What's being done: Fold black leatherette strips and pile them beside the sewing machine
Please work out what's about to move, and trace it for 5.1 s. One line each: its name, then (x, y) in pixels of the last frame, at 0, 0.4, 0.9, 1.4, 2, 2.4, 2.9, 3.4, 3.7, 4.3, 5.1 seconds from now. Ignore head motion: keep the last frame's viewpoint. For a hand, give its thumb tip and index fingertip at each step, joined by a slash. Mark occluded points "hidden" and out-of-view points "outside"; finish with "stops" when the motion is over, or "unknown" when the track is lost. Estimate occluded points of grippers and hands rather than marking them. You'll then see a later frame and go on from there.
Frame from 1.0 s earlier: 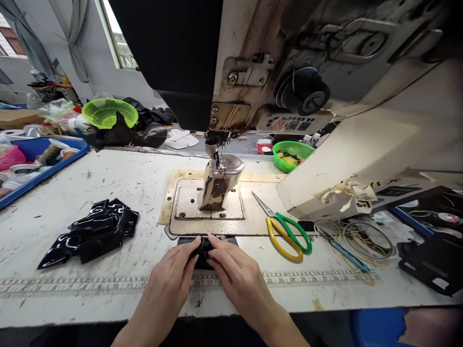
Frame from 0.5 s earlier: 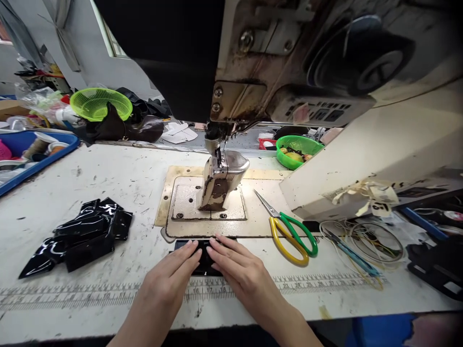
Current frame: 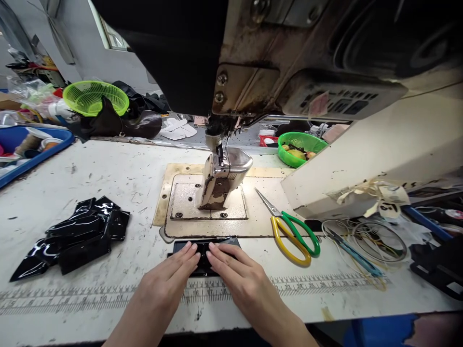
black leatherette strip: (203, 259) (204, 259) (204, 259) (204, 261) (201, 251) (138, 217) (126, 220) stops
black leatherette strip: (227, 245) (227, 245) (227, 245) (227, 245) (214, 255) (206, 263) (209, 256) (209, 270) (202, 330) (201, 320) (202, 321)
left hand: (181, 270)/(200, 254) (177, 270)/(201, 253) (180, 270)/(201, 253) (198, 292)/(206, 256) (194, 265)/(200, 243) (128, 249)/(121, 213) (187, 262)/(188, 257) (179, 270)/(180, 247) (168, 329)/(164, 302) (178, 346)/(196, 314) outside/(200, 320)
right hand: (222, 269)/(206, 255) (223, 268)/(204, 255) (226, 267)/(203, 254) (224, 286)/(199, 256) (237, 267)/(225, 240) (247, 260)/(237, 243) (229, 247)/(232, 240) (240, 265)/(233, 255) (235, 317)/(232, 283) (222, 345)/(204, 314) (237, 344)/(206, 315)

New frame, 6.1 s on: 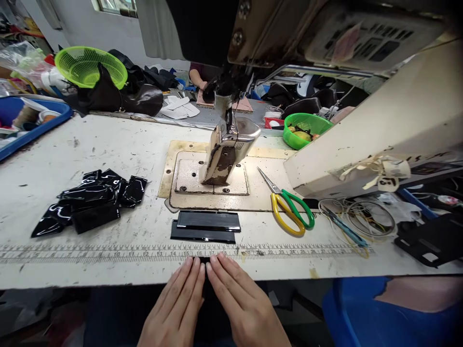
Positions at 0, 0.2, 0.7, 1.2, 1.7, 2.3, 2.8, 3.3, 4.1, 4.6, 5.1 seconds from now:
black leatherette strip: (205, 268) (205, 265) (204, 264) (200, 278) (207, 279) (218, 333) (209, 345) (206, 331) outside (192, 319) (87, 207)
left hand: (192, 296)/(204, 272) (193, 307)/(205, 275) (187, 302)/(204, 276) (184, 291)/(198, 257) (193, 273)/(188, 269) (196, 323)/(200, 298) (191, 333)/(196, 316) (197, 333)/(195, 310) (179, 332)/(190, 291) (180, 316)/(181, 287) (109, 213)/(113, 189)
right hand: (227, 290)/(206, 268) (222, 294)/(206, 268) (221, 301)/(206, 274) (224, 301)/(204, 270) (234, 303)/(220, 271) (241, 335)/(234, 324) (230, 334)/(225, 341) outside/(212, 339) (236, 336)/outside (230, 315)/(220, 303) (248, 278)/(242, 269)

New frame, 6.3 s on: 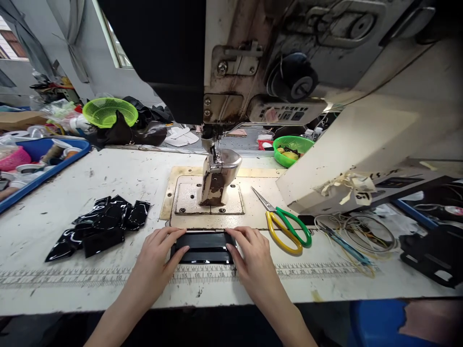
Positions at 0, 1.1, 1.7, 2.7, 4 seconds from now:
black leatherette strip: (205, 241) (197, 289) (202, 286) (199, 286) (99, 230)
left hand: (184, 245)/(186, 232) (180, 301)/(182, 276) (180, 309)/(199, 286) (179, 313)/(197, 290) (110, 244)/(110, 222)
right hand: (232, 243)/(224, 232) (218, 297)/(208, 271) (221, 303)/(203, 282) (223, 307)/(200, 284) (228, 263)/(218, 245)

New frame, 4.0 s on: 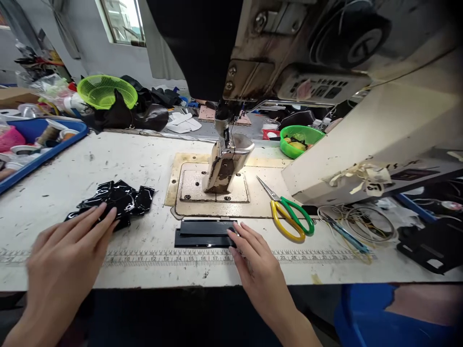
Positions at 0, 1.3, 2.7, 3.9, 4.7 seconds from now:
black leatherette strip: (208, 228) (212, 253) (208, 254) (207, 251) (173, 227)
left hand: (117, 228)/(117, 206) (194, 263)/(205, 248) (187, 268)/(204, 253) (198, 286)/(208, 255) (161, 251)/(177, 233)
right hand: (235, 248)/(225, 232) (234, 261)/(221, 245) (228, 265)/(211, 251) (219, 276)/(207, 254) (238, 299)/(223, 273)

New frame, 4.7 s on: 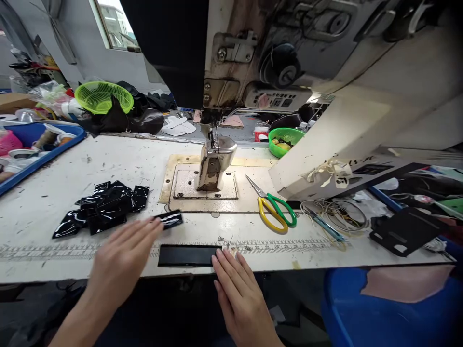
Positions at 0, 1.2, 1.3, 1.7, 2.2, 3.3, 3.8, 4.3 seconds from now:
black leatherette strip: (168, 221) (145, 223) stops
black leatherette strip: (190, 255) (194, 245) stops
left hand: (156, 240)/(170, 223) (175, 266)/(193, 249) (176, 265)/(192, 252) (174, 267)/(193, 249) (176, 266)/(193, 247) (183, 270)/(193, 252) (184, 266)/(195, 251) (182, 272)/(194, 252)
right hand: (225, 282)/(212, 259) (212, 261)/(196, 245) (212, 260)/(197, 243) (214, 259)/(199, 241) (213, 259)/(200, 244) stops

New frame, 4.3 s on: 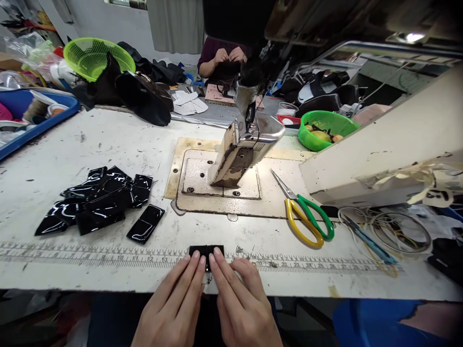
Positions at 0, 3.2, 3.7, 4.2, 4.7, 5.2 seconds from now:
stack of black leatherette strips: hidden hidden hidden (138, 294) (203, 262) (215, 250)

